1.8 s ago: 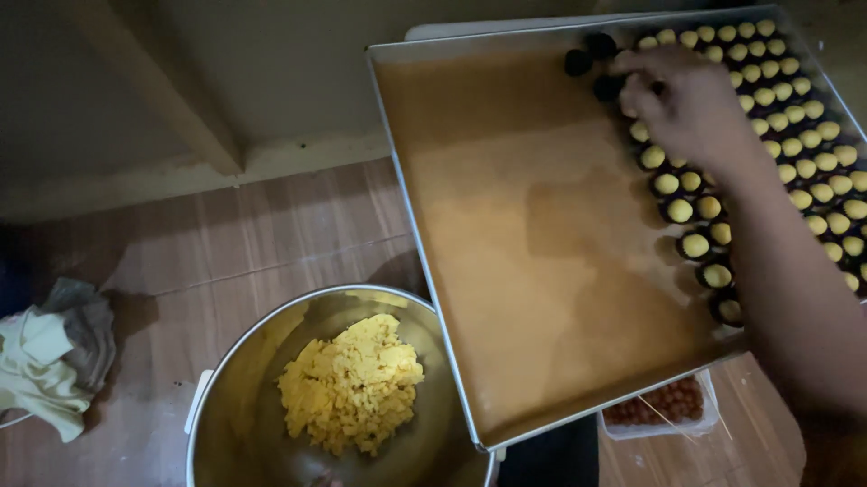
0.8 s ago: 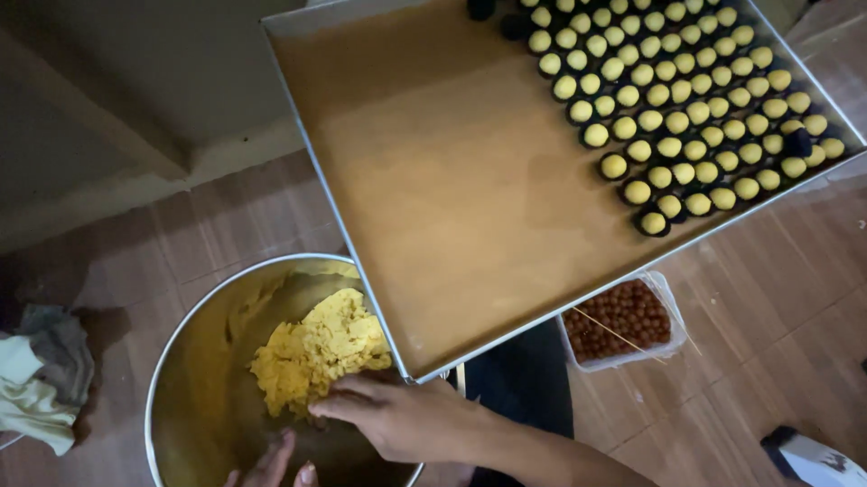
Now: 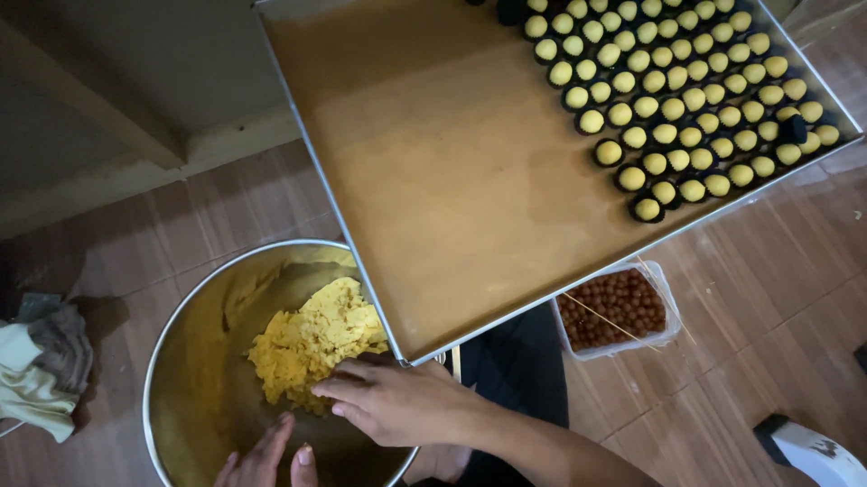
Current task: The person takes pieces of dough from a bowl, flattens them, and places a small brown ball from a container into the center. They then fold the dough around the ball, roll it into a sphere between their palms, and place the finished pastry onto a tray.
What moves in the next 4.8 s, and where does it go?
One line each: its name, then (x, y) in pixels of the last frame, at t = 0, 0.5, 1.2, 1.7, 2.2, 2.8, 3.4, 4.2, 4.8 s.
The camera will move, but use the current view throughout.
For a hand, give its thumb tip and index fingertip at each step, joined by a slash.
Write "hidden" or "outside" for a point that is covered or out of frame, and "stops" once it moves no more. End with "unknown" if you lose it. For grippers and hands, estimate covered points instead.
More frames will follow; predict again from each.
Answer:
left hand: (303, 451)/(284, 418) (303, 457)/(286, 420) (305, 460)/(297, 425) (299, 458)/(292, 430) (298, 458)/(293, 433) (293, 460)/(292, 437) (291, 464)/(292, 439) (287, 471)/(290, 444) (285, 475)/(289, 445)

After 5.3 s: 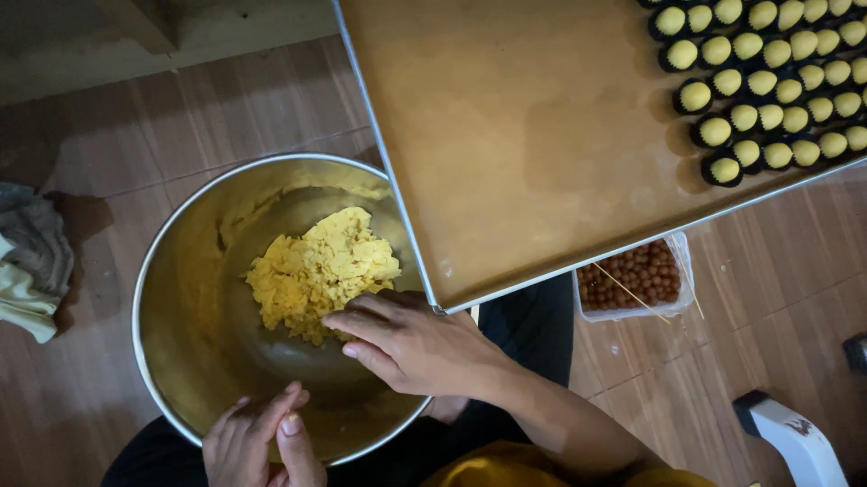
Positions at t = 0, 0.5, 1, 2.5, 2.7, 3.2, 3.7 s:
left hand: (287, 410)/(292, 384) (284, 410)/(291, 385) (284, 412)/(290, 386) (282, 413)/(288, 390) (286, 415)/(293, 392) (281, 416)/(289, 393) (253, 407)/(265, 396)
right hand: (348, 356)/(327, 321) (347, 356)/(328, 322) (348, 355)/(328, 322) (351, 357)/(330, 322) (350, 358)/(329, 323) (350, 359)/(329, 322) (379, 329)/(344, 317)

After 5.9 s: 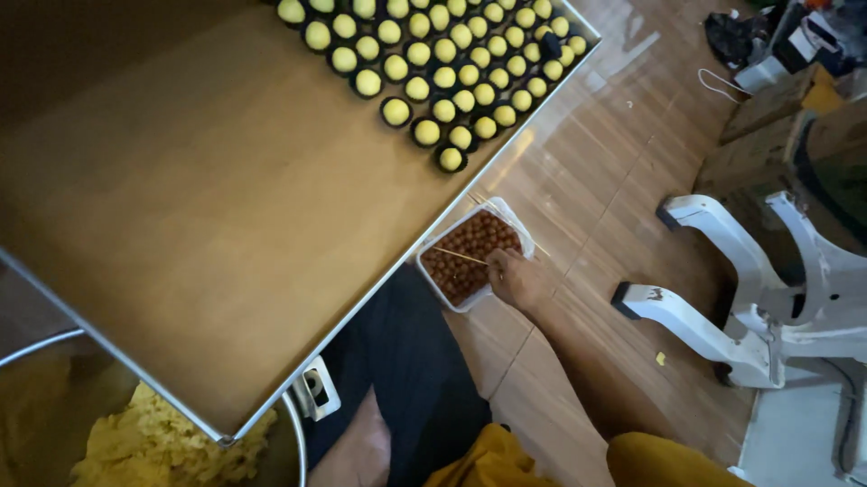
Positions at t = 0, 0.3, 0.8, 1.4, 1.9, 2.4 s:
thin wooden skewer: (465, 257) (470, 256) (480, 249) (474, 240) stops
right hand: (494, 265)/(495, 261) (500, 265)/(500, 262) (505, 257)/(504, 254) (502, 248)/(501, 246) (493, 247)/(492, 245) (495, 247)/(491, 241)

